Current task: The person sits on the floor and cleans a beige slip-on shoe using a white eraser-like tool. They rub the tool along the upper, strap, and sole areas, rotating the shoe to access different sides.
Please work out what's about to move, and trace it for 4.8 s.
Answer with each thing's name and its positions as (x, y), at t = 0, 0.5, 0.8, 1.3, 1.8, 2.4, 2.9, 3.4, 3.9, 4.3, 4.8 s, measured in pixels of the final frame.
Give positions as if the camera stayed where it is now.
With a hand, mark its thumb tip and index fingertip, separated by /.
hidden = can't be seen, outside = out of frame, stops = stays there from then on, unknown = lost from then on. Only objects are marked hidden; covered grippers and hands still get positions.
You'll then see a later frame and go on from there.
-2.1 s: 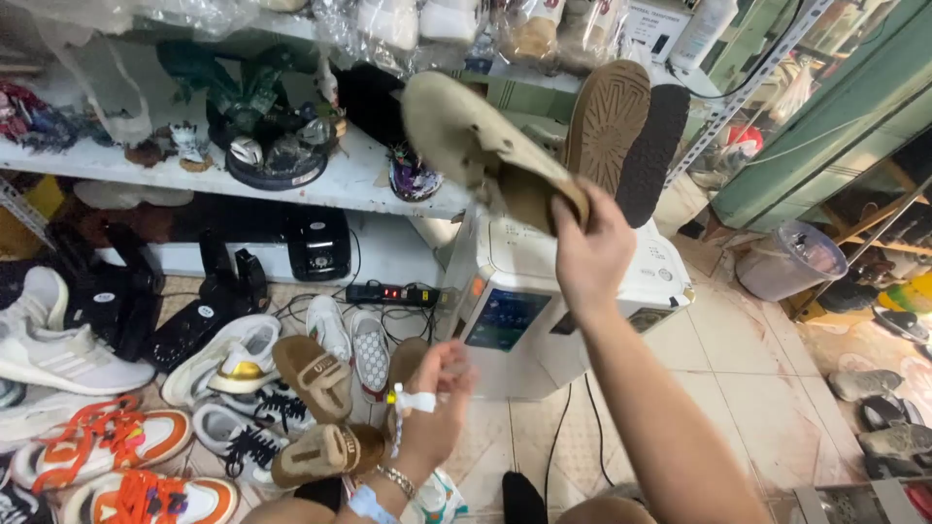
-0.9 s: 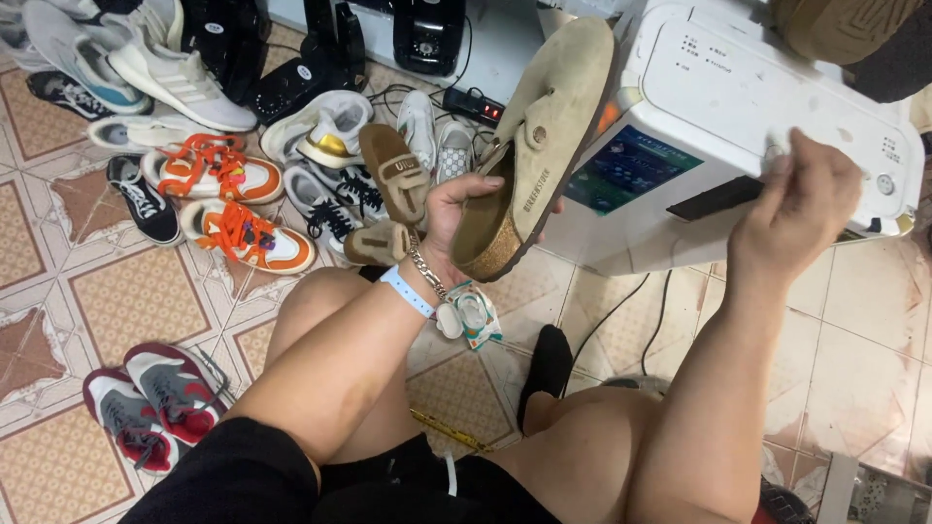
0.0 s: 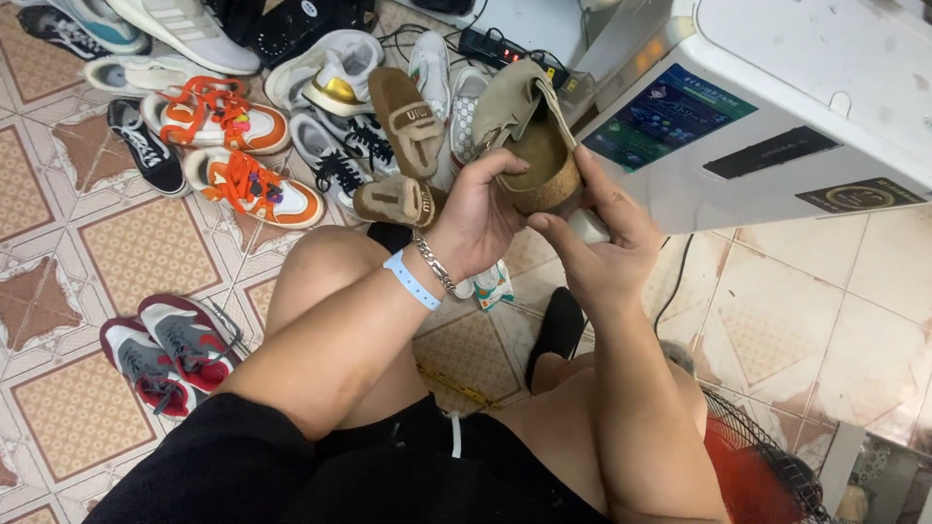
beige suede slip-on clog: (524, 134) (492, 105) (485, 94) (475, 100) (470, 95) (481, 104) (515, 112) (541, 80) (629, 134) (634, 162) (661, 129)
round white cleaning eraser: (587, 226) (590, 212) (590, 214) (585, 218) (583, 219) (591, 224) (592, 216) (593, 207) (684, 195) (711, 211) (667, 204)
left hand: (524, 165)/(536, 159) (509, 139)/(501, 143) (523, 144)/(470, 113) (543, 161)/(465, 124) (543, 158)/(465, 126) (551, 168)/(489, 126) (506, 143)/(464, 90) (528, 180)/(525, 133) (534, 169)/(554, 125) (501, 155)/(551, 138) (515, 143)/(494, 97)
right hand: (522, 212)/(580, 153) (533, 189)/(583, 145) (546, 183)/(578, 144) (605, 177)/(598, 219) (598, 175)/(563, 195) (601, 189)/(576, 210) (582, 194)/(549, 146) (558, 196)/(597, 128) (760, 180)/(689, 147) (750, 149)/(715, 182) (769, 170)/(723, 212)

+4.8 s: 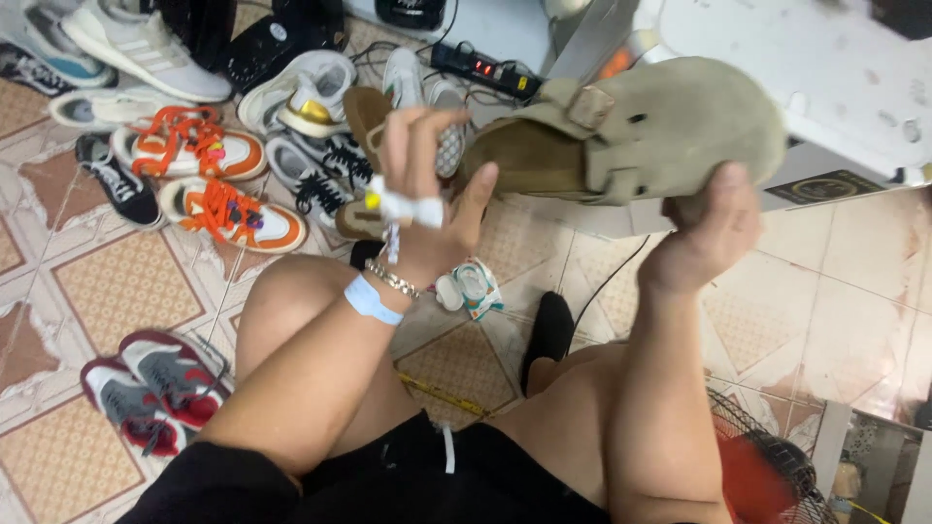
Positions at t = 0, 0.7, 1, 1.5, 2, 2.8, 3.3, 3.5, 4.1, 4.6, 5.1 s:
beige suede slip-on clog: (629, 138) (507, 132) (473, 171) (461, 166) (467, 144) (482, 188) (468, 227) (471, 241) (598, 245) (821, 96) (806, 87)
round white cleaning eraser: (640, 210) (588, 205) (585, 204) (580, 203) (582, 187) (586, 159) (524, 212) (527, 211) (695, 221) (839, 209) (839, 170)
left hand: (488, 164)/(465, 118) (488, 136)/(472, 105) (487, 139)/(467, 121) (450, 153)/(447, 136) (474, 162)/(472, 119) (476, 152)/(481, 145) (495, 165)/(479, 173) (509, 177)/(487, 172) (622, 342)/(631, 213) (730, 204)/(840, 135) (799, 202)/(842, 109)
right hand: (733, 172)/(694, 214) (558, 184)/(574, 174) (561, 178)/(538, 174) (542, 175)/(544, 174) (522, 186)/(550, 184) (580, 174)/(587, 147) (510, 222)/(517, 198) (524, 219)/(522, 198) (710, 245)/(723, 209) (840, 217)/(861, 207) (842, 179)/(855, 159)

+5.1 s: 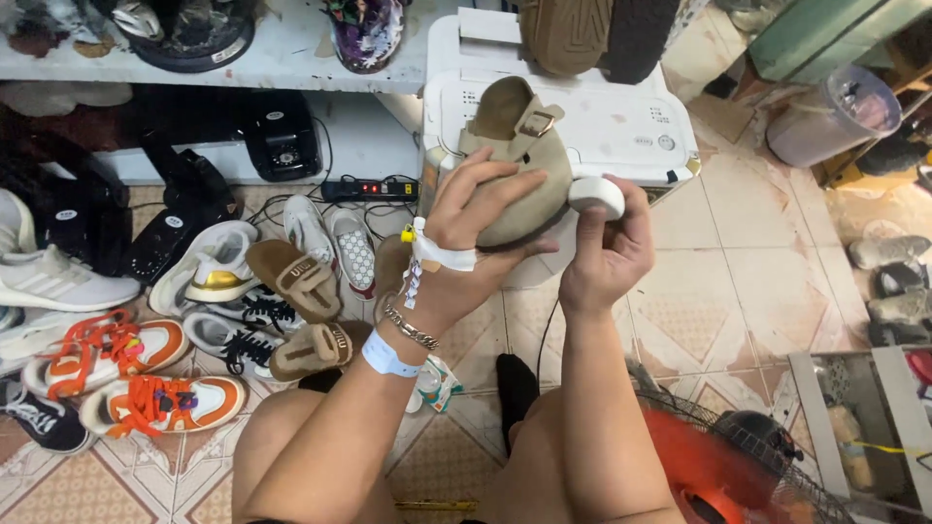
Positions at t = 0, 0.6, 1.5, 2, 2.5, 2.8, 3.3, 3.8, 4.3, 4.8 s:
beige suede slip-on clog: (518, 163) (513, 158) stops
round white cleaning eraser: (596, 198) (570, 214) (583, 180) (539, 219) (571, 203) (547, 218) (586, 191) (532, 234) (580, 206) (546, 230)
left hand: (563, 236)/(543, 171) (551, 238)/(541, 171) (549, 239)/(529, 163) (535, 237)/(530, 167) (548, 245)/(533, 174) (541, 243)/(535, 174) (553, 244)/(531, 172) (535, 244)/(531, 179) (546, 245)/(535, 177) (536, 246)/(537, 180)
right hand: (596, 206)/(606, 186) (554, 211)/(567, 197) (572, 185)/(571, 172) (514, 213)/(537, 203) (554, 196)/(571, 188) (528, 217)/(552, 205) (567, 194)/(581, 182) (516, 228)/(536, 219) (561, 203)/(575, 198) (524, 223)/(548, 214)

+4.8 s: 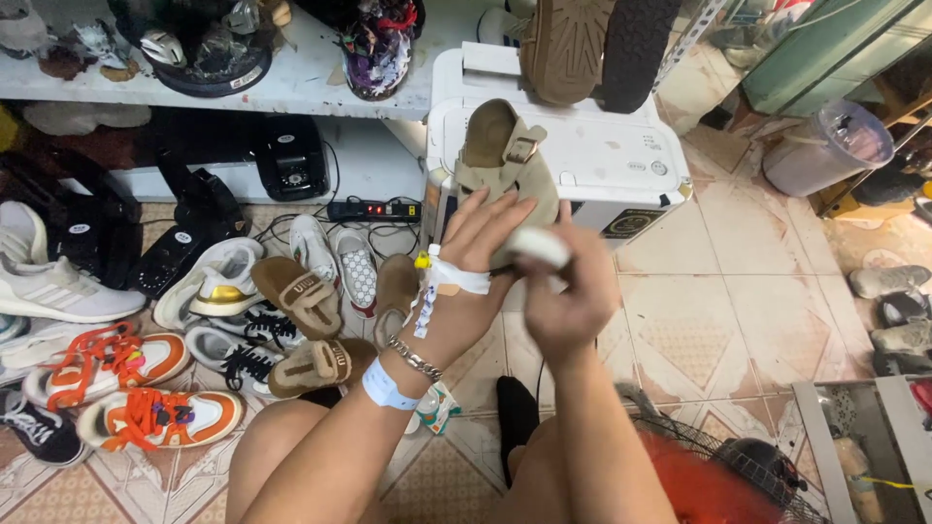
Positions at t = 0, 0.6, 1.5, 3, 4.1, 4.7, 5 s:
beige suede slip-on clog: (505, 178) (505, 178) (500, 178) (499, 185) (476, 188) stops
round white cleaning eraser: (540, 247) (526, 264) (565, 237) (590, 249) (537, 202) (537, 195) (535, 194)
left hand: (532, 264)/(532, 201) (531, 264)/(532, 211) (537, 258)/(527, 199) (535, 262)/(516, 199) (506, 255)/(485, 196) stops
right hand: (520, 240)/(543, 233) (506, 258)/(526, 246) (555, 227)/(567, 225) (642, 251)/(602, 236) (521, 206)/(531, 190) stops

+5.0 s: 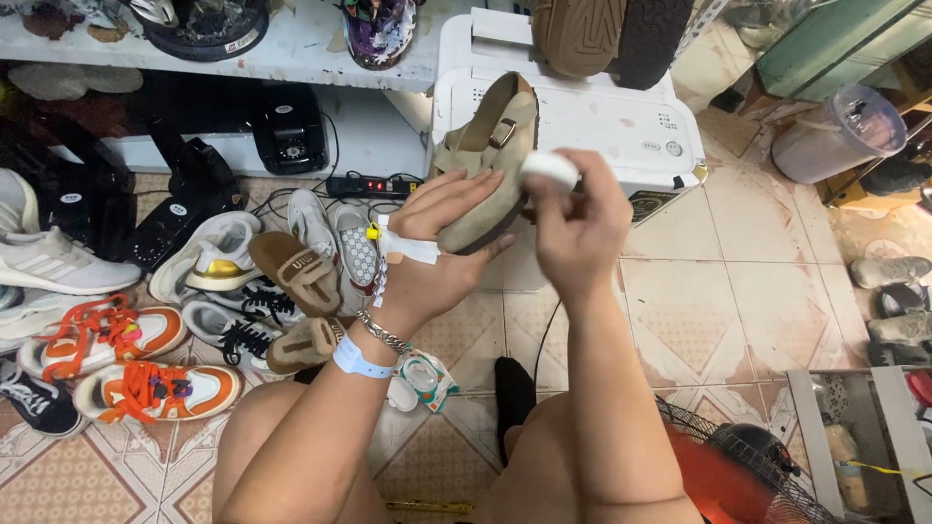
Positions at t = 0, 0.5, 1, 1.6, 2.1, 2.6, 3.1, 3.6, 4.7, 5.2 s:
round white cleaning eraser: (549, 170) (518, 204) (549, 186) (514, 219) (548, 190) (515, 230) (547, 200) (513, 221) (579, 180) (537, 242)
right hand: (534, 178)/(548, 166) (498, 207)/(521, 185) (534, 189)/(547, 183) (492, 215)/(510, 200) (530, 190)/(542, 186) (490, 225)/(509, 218) (535, 197)/(546, 192) (493, 215)/(514, 207) (567, 174)/(570, 172) (538, 256)/(533, 232)

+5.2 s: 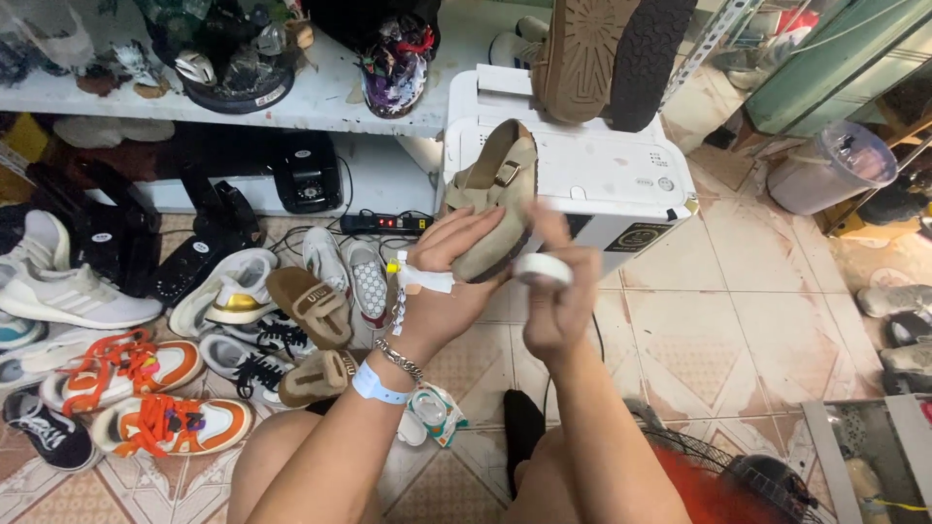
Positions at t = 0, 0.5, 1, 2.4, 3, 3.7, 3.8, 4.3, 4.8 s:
beige suede slip-on clog: (492, 199) (493, 199) (503, 204) (500, 220) (488, 253) (469, 280) (471, 273) (471, 280) (413, 277)
round white cleaning eraser: (542, 269) (505, 360) (532, 302) (537, 272) (539, 281) (522, 311) (518, 316) (523, 322) (528, 329)
left hand: (516, 265)/(499, 208) (518, 276)/(498, 213) (523, 277)/(509, 220) (482, 278)/(457, 233) (446, 271)/(442, 236) (403, 255)/(423, 238) (382, 261)/(406, 226) (378, 281)/(412, 240) (376, 244)/(377, 224)
right hand: (543, 282)/(538, 261) (514, 318)/(513, 279) (524, 313)/(525, 286) (542, 225)/(534, 217) (499, 274)/(511, 244) (484, 315)/(480, 301) (477, 325)/(481, 316) (447, 314)/(454, 336) (493, 355)/(488, 340)

